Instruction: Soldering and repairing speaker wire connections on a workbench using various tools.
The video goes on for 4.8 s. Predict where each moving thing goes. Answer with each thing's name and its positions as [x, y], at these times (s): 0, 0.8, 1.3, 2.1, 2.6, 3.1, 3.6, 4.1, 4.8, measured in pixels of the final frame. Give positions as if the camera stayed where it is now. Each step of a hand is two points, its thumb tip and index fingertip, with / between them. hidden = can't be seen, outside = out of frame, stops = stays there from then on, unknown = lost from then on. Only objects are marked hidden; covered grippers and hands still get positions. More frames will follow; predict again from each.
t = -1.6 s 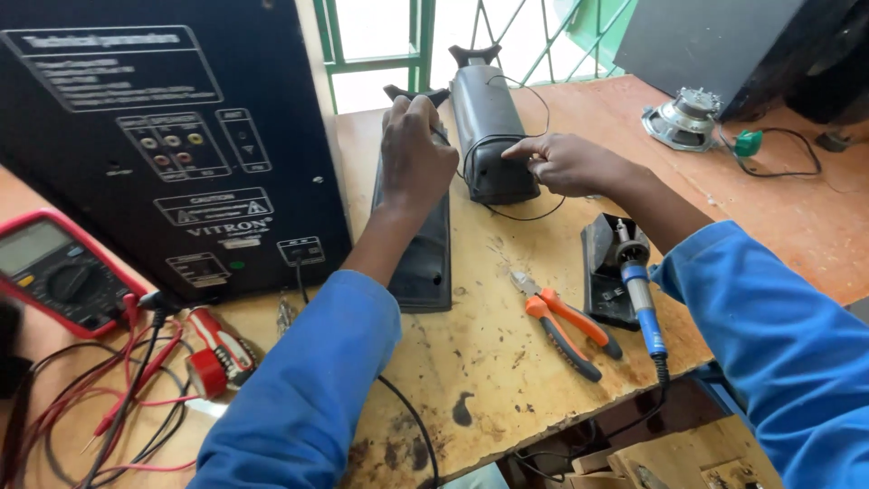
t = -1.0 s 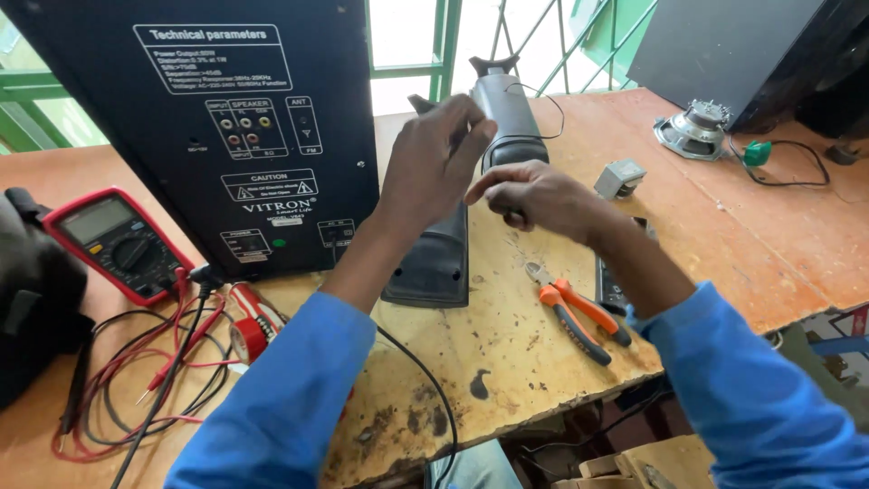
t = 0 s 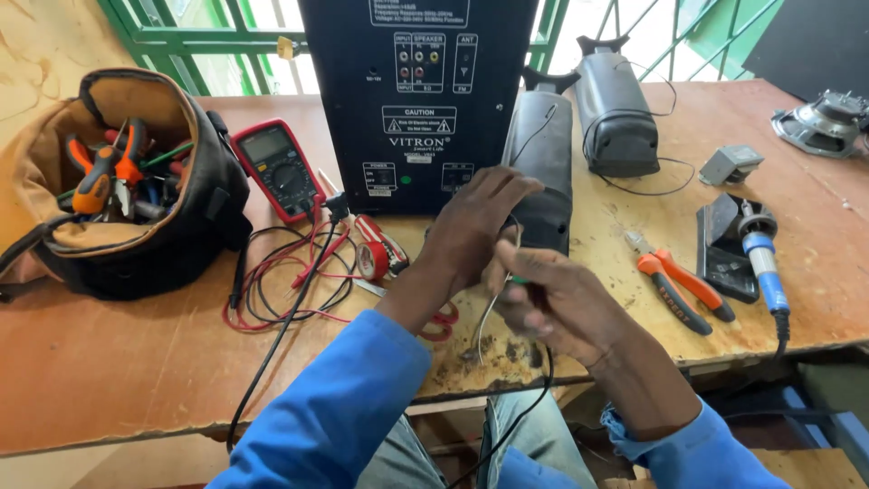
thin black speaker wire: [515, 163] [469, 179] [477, 179] [481, 185] stops
small green-handled tool: [517, 280] [481, 284] [516, 217] [528, 233] [542, 240] [536, 269] hidden hidden [570, 248]
left hand: [515, 229]/[539, 187] [444, 222]/[459, 232] [457, 227]/[468, 256] [476, 246]/[473, 259] [475, 248]/[471, 260] [476, 249]/[472, 263] [449, 226]/[443, 244] [441, 225]/[439, 237] [449, 246]/[447, 249]
right hand: [511, 246]/[503, 277] [469, 242]/[469, 296] [468, 218]/[468, 227] [485, 233]/[489, 246] [494, 254]/[489, 229] [481, 282]/[485, 266] [558, 239]/[531, 239] [567, 222]/[568, 229] [458, 267]/[464, 263]

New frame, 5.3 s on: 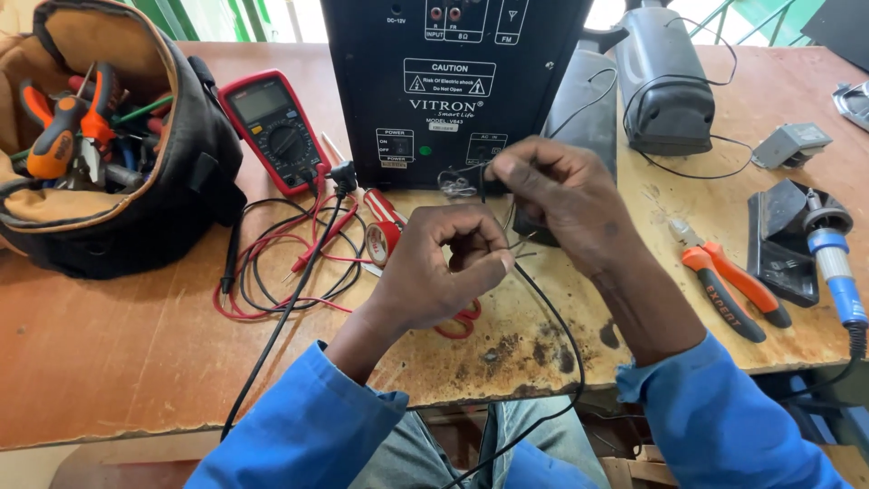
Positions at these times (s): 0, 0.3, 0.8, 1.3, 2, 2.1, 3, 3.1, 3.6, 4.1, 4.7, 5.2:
blue and grey soldering iron: [831, 258] [831, 258] [831, 258] [831, 258] [831, 258] [831, 258] [831, 258] [831, 258] [831, 258] [831, 258] [847, 241] outside
thin black speaker wire: [516, 204] [511, 226] [511, 226] [511, 226] [518, 246] [522, 241] [581, 219] [577, 217] [596, 208] [613, 191] [609, 189] [601, 196]
bundle of silver solder wire: [459, 182] [493, 149] [463, 240] [537, 247] [510, 332] [526, 335] [626, 329] [619, 328] [599, 327] [636, 316] [644, 316] [641, 322]
left hand: [510, 264]/[501, 266] [505, 247]/[484, 229] [504, 229]/[501, 212] [537, 252]/[521, 258] [539, 308]/[537, 310] [568, 314]/[566, 325] [683, 320]/[675, 313] [678, 315]/[669, 311] [668, 301]/[660, 313] [686, 290]/[676, 308] [693, 293]/[679, 310] [688, 297]/[675, 310]
right hand: [502, 161]/[494, 172] [557, 121]/[538, 136] [493, 212]/[497, 235] [556, 248]/[567, 270] [550, 367]/[551, 366] [564, 355]/[557, 350] [653, 303]/[647, 288] [653, 307]/[649, 290] [684, 310]/[677, 297] outside/[816, 270] outside/[850, 223] outside

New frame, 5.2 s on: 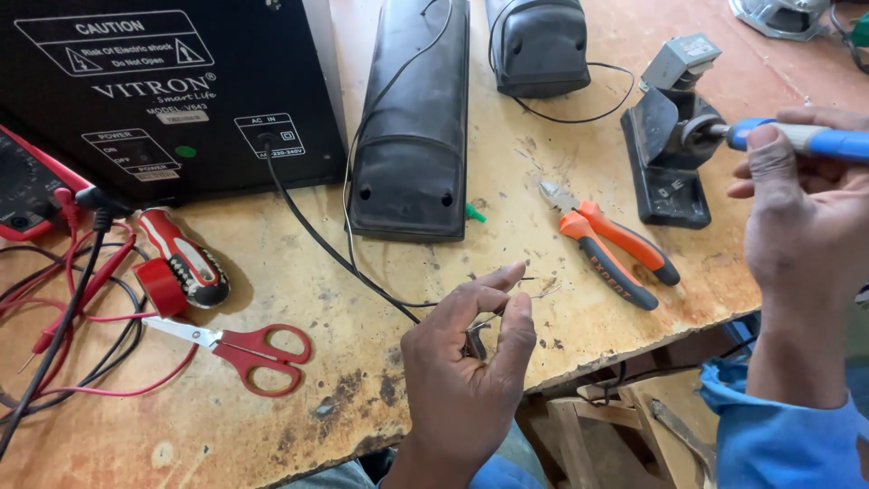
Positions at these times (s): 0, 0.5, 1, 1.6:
blue and grey soldering iron: [790, 139] [813, 194] [745, 291] [749, 304]
thin black speaker wire: [346, 201] [347, 207] [349, 212] [348, 219]
left hand: [524, 302]/[520, 313] [514, 300]/[516, 306] [506, 310]/[502, 318] [511, 313]/[499, 328]
right hand: [764, 122]/[785, 118] [864, 240]/[811, 274] [805, 283]/[765, 283] [808, 298]/[766, 288]

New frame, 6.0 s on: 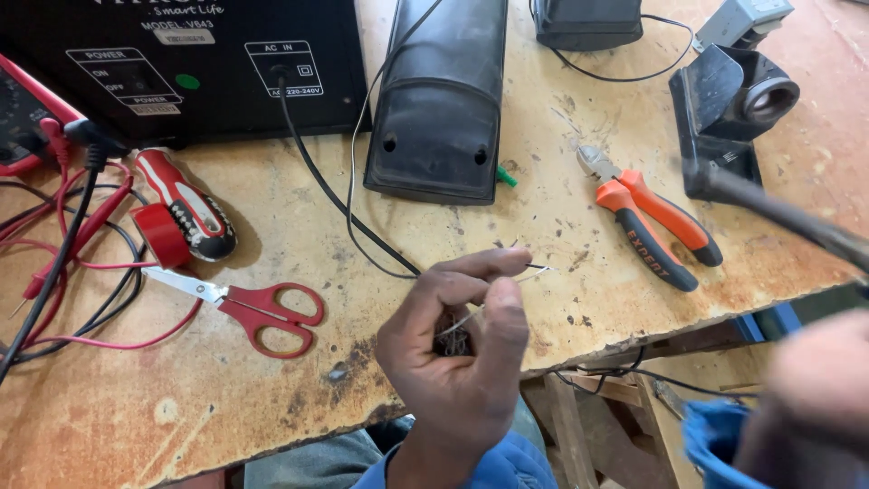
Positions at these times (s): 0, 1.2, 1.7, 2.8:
blue and grey soldering iron: hidden [603, 193] [645, 183] [714, 175]
bundle of silver solder wire: [455, 337] [436, 338] [481, 352] [480, 349]
left hand: [506, 284]/[506, 309] [481, 295]/[488, 310] [537, 312]/[536, 328] [539, 311]/[544, 313]

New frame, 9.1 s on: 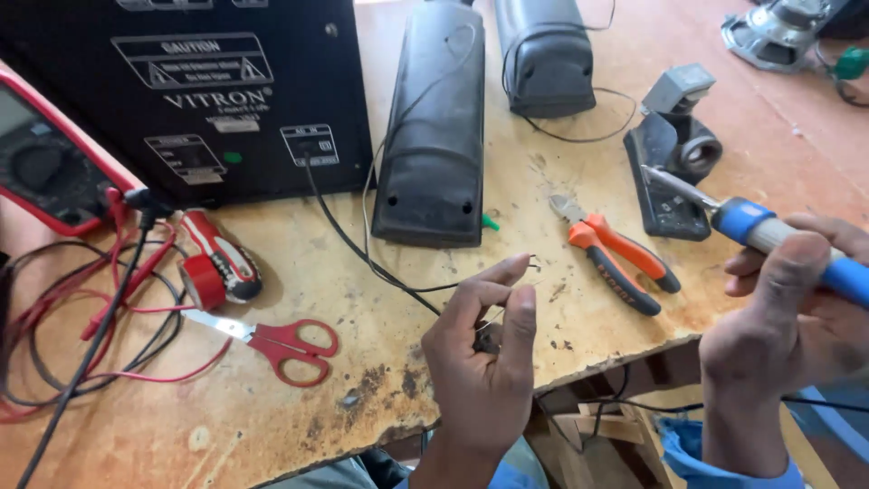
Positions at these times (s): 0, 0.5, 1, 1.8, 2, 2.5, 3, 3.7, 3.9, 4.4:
blue and grey soldering iron: [767, 234] [765, 195] [712, 194] stops
orange-handled cutting pliers: [604, 247] [604, 247] [604, 247] [607, 264] [570, 313] [525, 326] [519, 324] [518, 325] [530, 312] [534, 315]
thin black speaker wire: [365, 211] [368, 209] [368, 210] [350, 225] [338, 225] [327, 222] [328, 223] [327, 225] [316, 235] [322, 245]
bundle of silver solder wire: [486, 333] [486, 337] [479, 347] [425, 347] [399, 337] [375, 332] [373, 332] [374, 333] [367, 333] [375, 335]
left hand: [527, 296]/[530, 308] [528, 295]/[528, 306] [520, 304]/[522, 312] [490, 310]/[468, 311] [464, 289]/[433, 301] [439, 274]/[408, 297] [439, 277]/[405, 299] [434, 279]/[404, 301] [425, 278]/[394, 307] [433, 286]/[403, 312]
right hand: [814, 233]/[787, 233] [776, 191]/[753, 192] [617, 246]/[633, 234] [562, 281]/[586, 288] [539, 332]/[538, 311] [497, 351]/[508, 336] [490, 348]/[505, 345] [487, 346]/[503, 347] [498, 332]/[512, 319] [502, 330]/[515, 314]

